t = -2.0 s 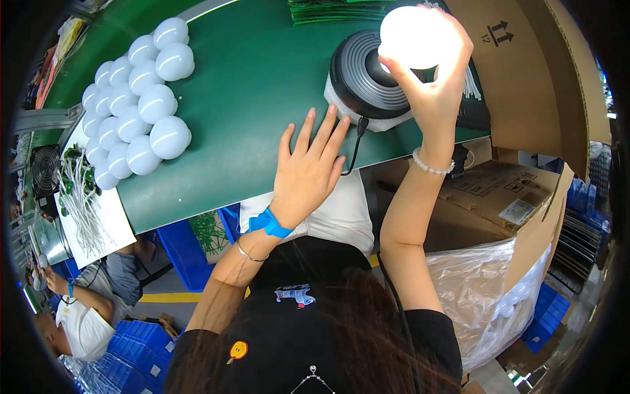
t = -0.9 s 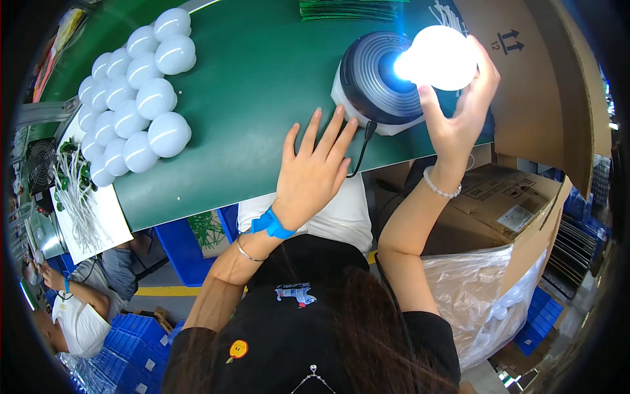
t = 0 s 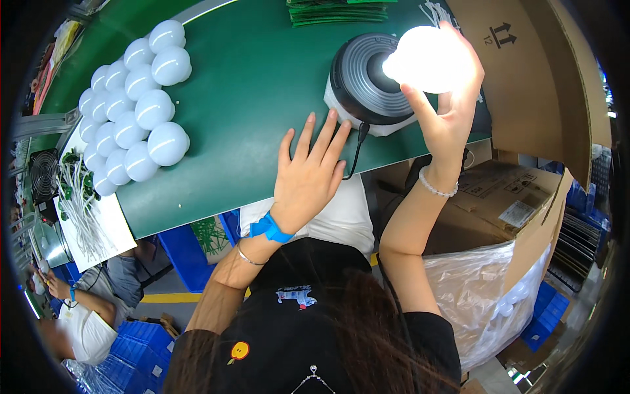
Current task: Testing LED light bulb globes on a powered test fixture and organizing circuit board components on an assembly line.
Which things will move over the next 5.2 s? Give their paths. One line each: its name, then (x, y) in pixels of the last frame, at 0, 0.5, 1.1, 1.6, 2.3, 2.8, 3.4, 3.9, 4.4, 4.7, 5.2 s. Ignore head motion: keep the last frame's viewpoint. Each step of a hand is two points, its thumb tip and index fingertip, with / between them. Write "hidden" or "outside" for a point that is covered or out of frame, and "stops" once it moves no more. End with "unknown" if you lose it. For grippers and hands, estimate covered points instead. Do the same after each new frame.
white bulb globe: (426, 59) (414, 51) (417, 56) (418, 42) (407, 46) (427, 60) (419, 39) (413, 59) (424, 50) (410, 52) (408, 38)
right hand: (398, 82)/(453, 35) (395, 45)/(433, 21) (401, 86)/(438, 28) (380, 68)/(433, 15) (392, 78)/(423, 22) (404, 89)/(452, 38) (375, 61)/(435, 11) (390, 88)/(443, 38) (386, 75)/(444, 28) (393, 83)/(438, 40) (369, 57)/(437, 24)

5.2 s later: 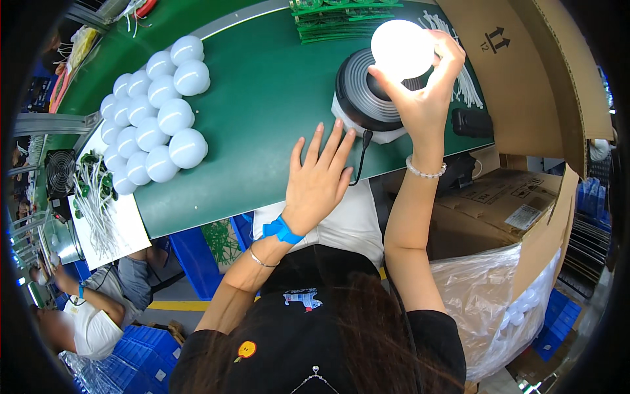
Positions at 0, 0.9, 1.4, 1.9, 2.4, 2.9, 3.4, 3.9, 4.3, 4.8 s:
white bulb globe: (402, 50) (271, 163) (226, 112) (210, 98) (201, 101) stops
left hand: (345, 170)/(349, 130) (254, 167)/(271, 131) (272, 176)/(237, 149) (283, 174)/(253, 145) (289, 176)/(269, 147) (288, 176)/(271, 151) (290, 172)/(274, 149) (291, 172)/(276, 149) (290, 170)/(276, 150) (277, 173)/(265, 152)
right hand: (370, 70)/(428, 35) (285, 189)/(288, 121) (241, 126)/(236, 83) (222, 115)/(214, 77) (400, 210)/(418, 186) (508, 209)/(514, 204) (469, 158)/(478, 148) (475, 159)/(486, 147) (472, 153)/(485, 141) (533, 260)/(537, 253)

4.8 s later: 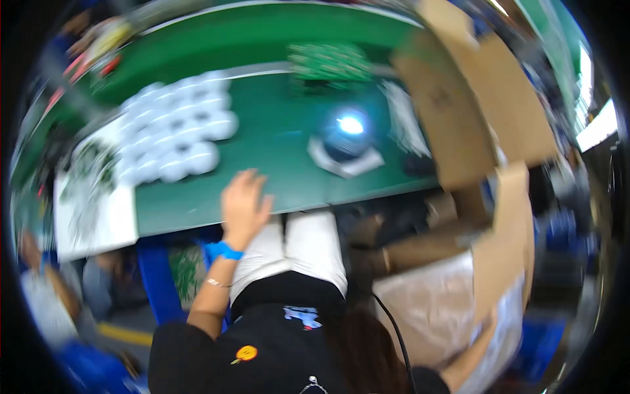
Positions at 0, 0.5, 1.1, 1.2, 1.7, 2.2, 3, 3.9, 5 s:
white bulb globe: hidden hidden hidden (305, 198) (299, 179) (297, 169) (308, 179) (372, 117) (374, 122)
white bulb globe: hidden (492, 335) (289, 199) (272, 167) (274, 141) (272, 144) stops
white bulb globe: hidden (502, 319) (279, 157) (269, 133) (283, 92) stops
left hand: (268, 198)/(261, 178) (265, 190)/(263, 172) (261, 203)/(246, 152) (262, 178)/(238, 138) (279, 136)/(276, 120) (280, 144)/(272, 122) (280, 172)/(306, 171) (332, 202)/(329, 163) unknown
right hand: (495, 283)/(499, 278) (512, 332)/(509, 317) (291, 233)/(291, 168) (276, 195)/(282, 146) (280, 151)/(291, 114) (279, 159)/(293, 166) (299, 204)/(319, 154) (362, 136)/(385, 102) (369, 141)/(392, 110)

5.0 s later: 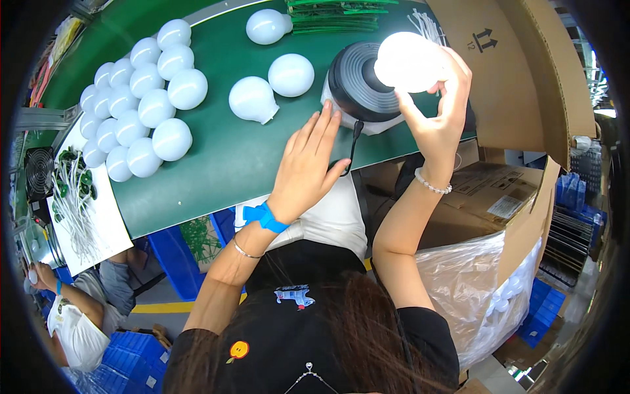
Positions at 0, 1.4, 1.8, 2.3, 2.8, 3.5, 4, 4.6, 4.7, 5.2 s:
white bulb globe: (408, 62) (408, 56) (375, 94) (130, 218) (104, 179) stops
white bulb globe: (291, 75) (291, 75) (291, 75) (291, 75) (291, 75) (291, 75) (276, 69) (406, 66) (404, 64) (391, 64)
white bulb globe: (252, 99) (252, 99) (252, 99) (252, 99) (252, 99) (252, 99) (259, 118) (255, 124) stops
right hand: (398, 87)/(435, 48) (375, 75)/(436, 44) (336, 125)/(395, 73) (259, 192)/(255, 152) (311, 88)/(311, 70) (302, 90)/(298, 51) (270, 89)/(293, 56) (364, 79)/(433, 43) (363, 79)/(429, 39) (361, 85)/(416, 43)

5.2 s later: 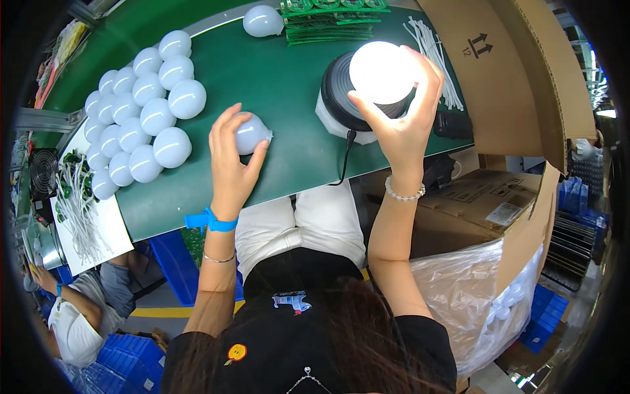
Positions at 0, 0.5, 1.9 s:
white bulb globe: (382, 73) (384, 69) (354, 151)
right hand: (352, 94)/(406, 51) (349, 90)/(409, 49) (333, 184)/(372, 113)

